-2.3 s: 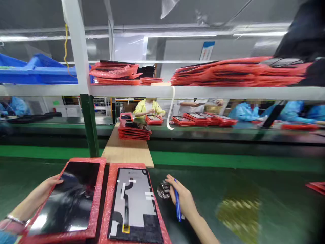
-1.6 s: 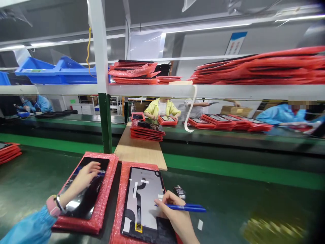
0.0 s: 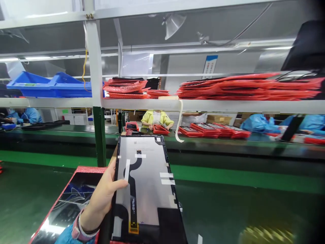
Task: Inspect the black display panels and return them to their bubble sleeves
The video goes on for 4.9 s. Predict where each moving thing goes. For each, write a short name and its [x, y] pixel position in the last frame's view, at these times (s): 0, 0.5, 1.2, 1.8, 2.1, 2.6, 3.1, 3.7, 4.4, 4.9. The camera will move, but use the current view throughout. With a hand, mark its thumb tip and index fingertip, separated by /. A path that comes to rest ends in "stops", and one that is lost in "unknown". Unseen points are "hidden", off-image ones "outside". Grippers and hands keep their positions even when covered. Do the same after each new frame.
black display panel with clear protective film: [146, 186] [138, 179] [141, 181] [143, 183] [145, 184] [142, 183] [139, 177] [138, 176] [140, 177] [141, 177]
blue pen: hidden hidden [230, 215] [220, 215] [216, 217] [210, 217] [203, 213] [206, 211] [203, 207] [204, 208]
left hand: [132, 182]/[128, 157] [123, 178]/[116, 154] [128, 180]/[121, 156] [131, 179]/[121, 157] [132, 180]/[122, 156] [131, 177]/[123, 154] [126, 172]/[119, 152] [125, 170]/[118, 151] [124, 173]/[120, 151] [125, 171]/[120, 151]

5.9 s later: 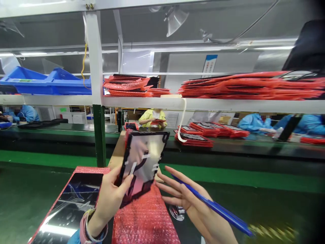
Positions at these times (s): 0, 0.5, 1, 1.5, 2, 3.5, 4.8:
black display panel with clear protective film: [142, 165] [161, 175] [171, 174] [158, 174] [139, 160] [140, 166] [138, 175]
blue pen: [212, 205] [211, 202] [215, 222] [227, 212] [197, 217] [208, 224] [211, 232]
left hand: [133, 174]/[136, 165] [156, 209]/[168, 202] [139, 181]/[145, 187] [115, 161]/[113, 161] [102, 167]/[101, 169] [97, 161]/[98, 163] [93, 161]/[94, 161]
right hand: [183, 181]/[169, 168] [186, 193]/[177, 183] [192, 206]/[179, 172] [198, 185]/[182, 178] [166, 196]/[175, 162] [184, 221]/[174, 174] [173, 223]/[161, 185]

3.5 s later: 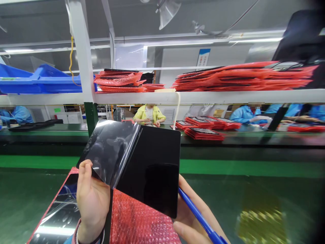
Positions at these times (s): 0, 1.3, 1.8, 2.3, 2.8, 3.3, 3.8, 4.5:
black display panel with clear protective film: [133, 164] [132, 174] [129, 179] [127, 184] [133, 192] [138, 201] [138, 205] [141, 208]
blue pen: [201, 219] [204, 227] [212, 228] [220, 228] [225, 228] [211, 227] [205, 229] [206, 217]
right hand: [177, 218]/[168, 169] [166, 221]/[154, 182] unknown

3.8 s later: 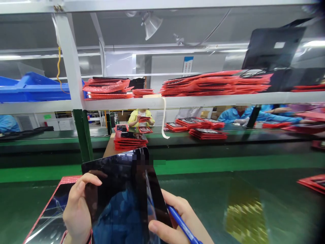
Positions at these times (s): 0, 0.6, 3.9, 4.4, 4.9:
black display panel with clear protective film: [124, 210] [126, 212] [151, 208] stops
blue pen: [183, 226] [183, 215] [194, 181] stops
left hand: [84, 180]/[96, 185] [96, 190]/[102, 194] [111, 206]/[121, 175] [114, 210]/[122, 183] [113, 208]/[120, 187]
right hand: [146, 228]/[141, 208] [153, 217]/[164, 196] [171, 178]/[174, 167] [178, 179]/[180, 170] [175, 188]/[188, 181]

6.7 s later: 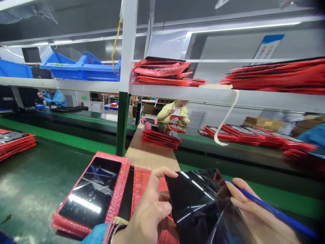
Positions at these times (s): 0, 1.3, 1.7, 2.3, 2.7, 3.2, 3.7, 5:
black display panel with clear protective film: [204, 218] [206, 223] [197, 225] [201, 224] [202, 222] [204, 223] [203, 221] [219, 229]
blue pen: [272, 210] hidden [289, 225] [287, 227] [286, 228] [290, 231] [294, 234] [249, 140]
left hand: [175, 209]/[176, 179] [166, 175]/[163, 164] [161, 161]/[161, 155] [157, 159]/[161, 156] [160, 170]/[164, 162] [168, 193]/[165, 164] [164, 186]/[166, 160] [194, 172]/[204, 174]

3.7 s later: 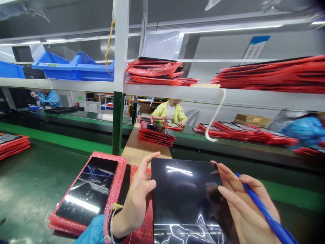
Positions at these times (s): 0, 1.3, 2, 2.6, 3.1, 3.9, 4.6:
black display panel with clear protective film: [190, 210] [206, 217] [182, 215] [169, 214] stops
blue pen: [267, 216] [236, 135] [224, 139] [218, 140] [226, 145] [208, 145] [217, 164]
white label strip: [215, 115] [215, 115] [214, 120] [217, 114] [233, 113] [236, 110] [241, 109]
left hand: [156, 181]/[159, 156] [185, 167]/[194, 169] unknown
right hand: [217, 184]/[237, 181] [220, 128]/[217, 128] [203, 134]/[199, 134] [195, 130]/[190, 128] [207, 130]/[205, 125] [200, 136]/[197, 133] [196, 146]/[194, 144]

